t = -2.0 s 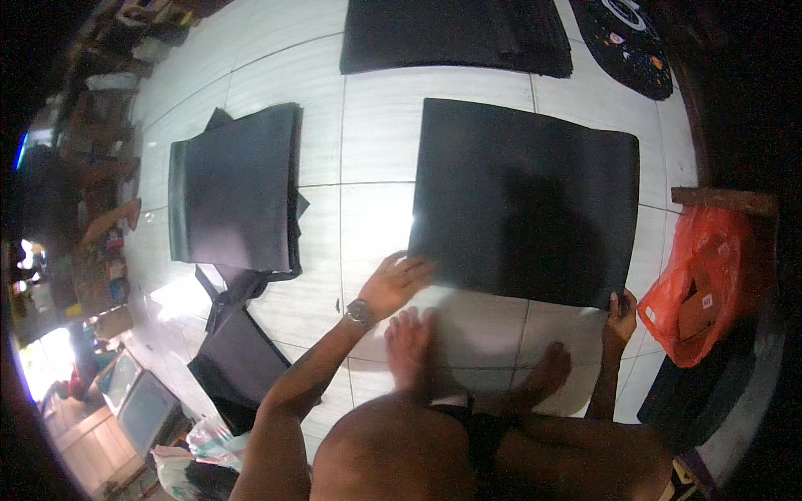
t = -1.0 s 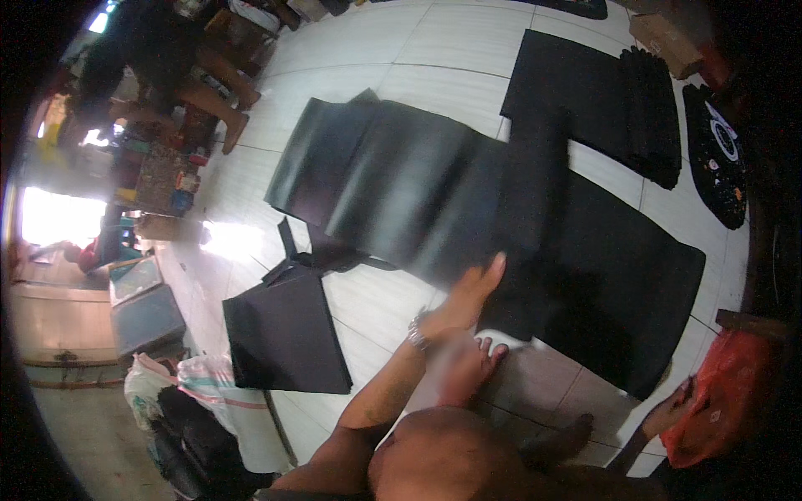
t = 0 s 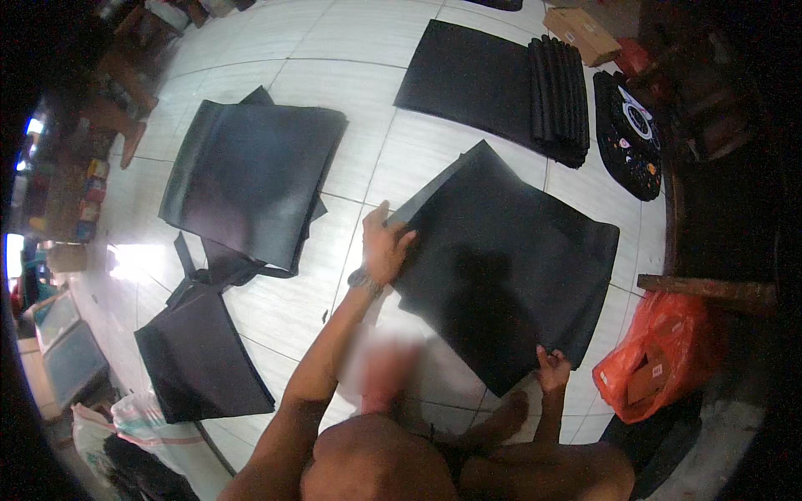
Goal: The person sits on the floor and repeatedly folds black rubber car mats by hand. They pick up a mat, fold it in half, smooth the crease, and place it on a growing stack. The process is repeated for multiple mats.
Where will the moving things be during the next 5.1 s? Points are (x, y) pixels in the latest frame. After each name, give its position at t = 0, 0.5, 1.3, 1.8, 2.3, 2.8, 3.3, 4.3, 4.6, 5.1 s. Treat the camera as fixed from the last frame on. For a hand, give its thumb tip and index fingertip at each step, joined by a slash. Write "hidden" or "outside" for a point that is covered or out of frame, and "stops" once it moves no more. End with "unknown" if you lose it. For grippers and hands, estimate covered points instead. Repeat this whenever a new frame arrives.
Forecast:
black rubber mat: (491, 266) (499, 269) (485, 273) (486, 272) (485, 273) (496, 275) (514, 275) (508, 271) (508, 275) (511, 278)
left hand: (414, 234)/(405, 224) (412, 234)/(399, 229) (394, 268)/(386, 267) (393, 271)/(386, 270) (392, 270)/(385, 269) (386, 270)/(373, 273) (365, 262)/(356, 266) (366, 267)/(362, 261) (365, 266)/(362, 263) (367, 260)/(361, 256)
right hand: (536, 348)/(546, 355) (562, 347)/(557, 347) (574, 340)/(572, 345) (575, 339)/(576, 341) (583, 321)/(584, 323) (573, 319)/(580, 321) (571, 282)/(574, 295) (587, 262)/(584, 272) (590, 260)/(588, 270) (583, 280)/(578, 295)

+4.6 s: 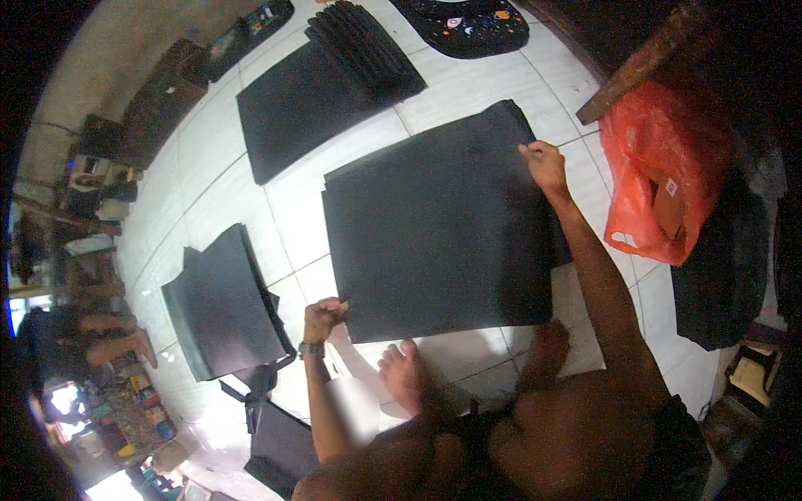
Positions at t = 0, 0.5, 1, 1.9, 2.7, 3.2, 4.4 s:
right hand: (514, 145)/(523, 154) (520, 169)/(533, 183) (526, 204)/(544, 220) (552, 271)/(557, 277) (552, 299)/(554, 295) (553, 284)/(557, 279) (547, 241)/(558, 237)

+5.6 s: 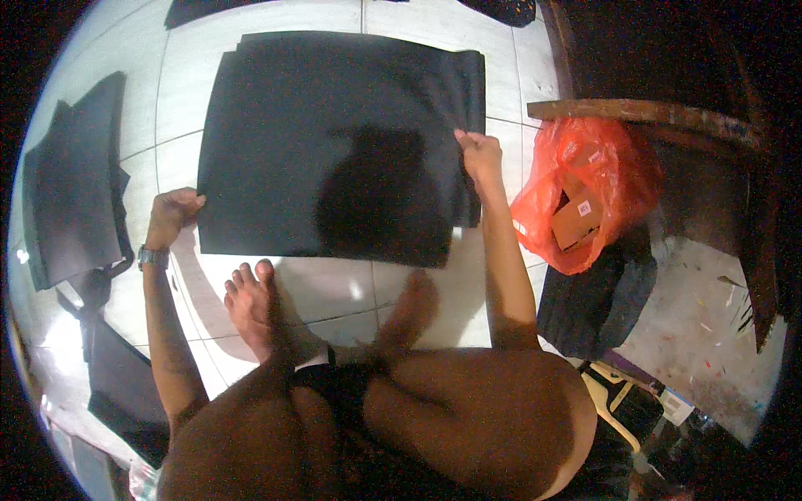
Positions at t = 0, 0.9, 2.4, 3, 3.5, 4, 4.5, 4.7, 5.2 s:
black rubber mat: (335, 150) (334, 149) (333, 155) (327, 149) (346, 133) (352, 131) stops
left hand: (201, 197)/(198, 200) (200, 201)/(196, 202) (198, 200)/(194, 205) (205, 200)/(200, 205) (229, 192)/(225, 202) (238, 187)/(228, 196) (238, 188)/(232, 188) (238, 186)/(229, 186) (239, 186)/(229, 181)
right hand: (457, 129)/(464, 138) (456, 78)/(465, 86) (434, 250)/(437, 248) (446, 163)/(460, 165) (480, 145)/(484, 147) (488, 136)/(489, 136) (492, 130)/(492, 130) (488, 131)/(489, 131) (486, 132)/(490, 132)

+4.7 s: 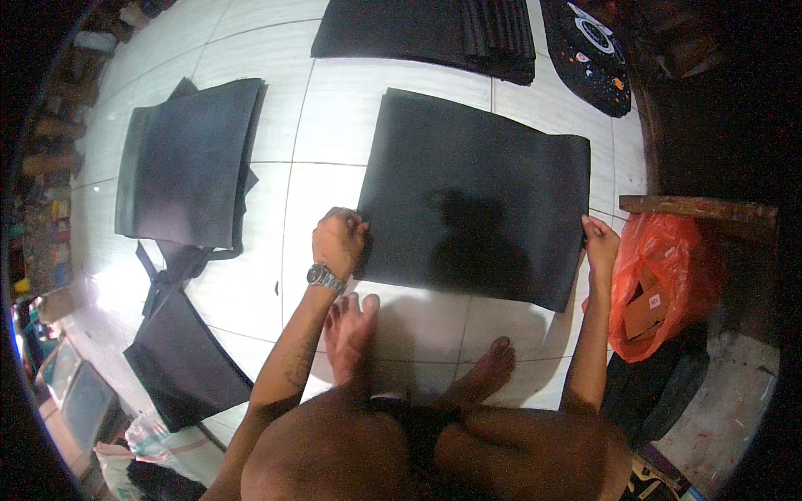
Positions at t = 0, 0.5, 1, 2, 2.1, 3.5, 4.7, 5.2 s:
left hand: (364, 223)/(356, 221) (365, 224)/(357, 216) (344, 268)/(345, 269) (375, 270)/(358, 271) (368, 266)/(353, 268) (350, 279)/(348, 258) (352, 242)/(345, 241) (351, 241)/(346, 239)

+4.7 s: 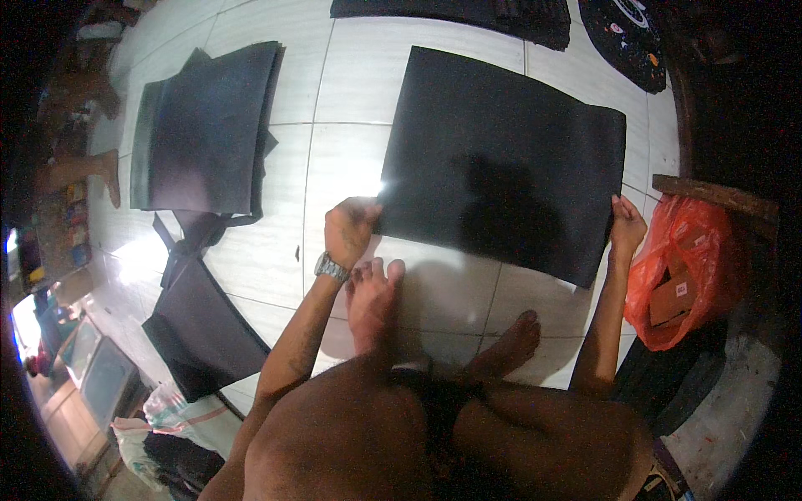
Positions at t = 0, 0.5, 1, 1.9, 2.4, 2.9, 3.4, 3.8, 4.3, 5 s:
left hand: (377, 205)/(370, 204) (376, 204)/(371, 203) (377, 202)/(370, 200) (391, 192)/(377, 169) (421, 178)/(394, 137) (417, 181)/(397, 140) unknown
right hand: (615, 198)/(619, 197) (612, 197)/(619, 196) (617, 197)/(622, 197) (592, 189)/(610, 170) (562, 164)/(586, 144) (573, 167)/(605, 158) (524, 187)/(557, 170) (552, 217)/(587, 202) (554, 164)/(582, 146) (588, 171)/(613, 155)

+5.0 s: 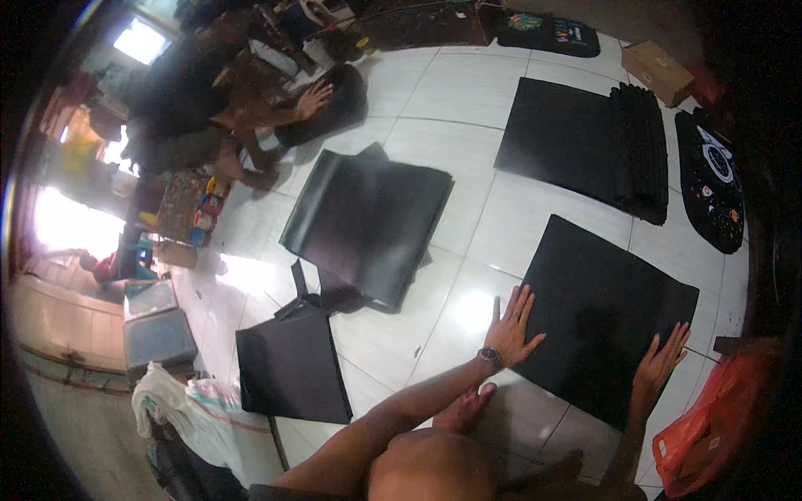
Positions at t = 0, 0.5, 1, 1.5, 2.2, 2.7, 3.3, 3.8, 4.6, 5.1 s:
black rubber mat: (367, 225) (367, 219) (421, 235) (525, 308) (533, 291) (515, 302) (533, 319) stops
left hand: (543, 334)/(528, 293) (432, 265)/(394, 242) (469, 299)/(467, 302) (455, 292)/(448, 294) (445, 246)/(441, 232) (427, 269)/(420, 269) (440, 291)/(435, 291) (445, 294)/(438, 294) (440, 295)/(435, 296) (434, 295)/(434, 295)
right hand: (659, 337)/(681, 322) (569, 407)/(575, 395) (583, 384)/(586, 371) (589, 379)/(603, 369) (564, 381)/(569, 380) (585, 371)/(586, 372) (611, 378)/(611, 384) (619, 369)/(622, 372) (640, 310)/(644, 312) (643, 287)/(650, 293)

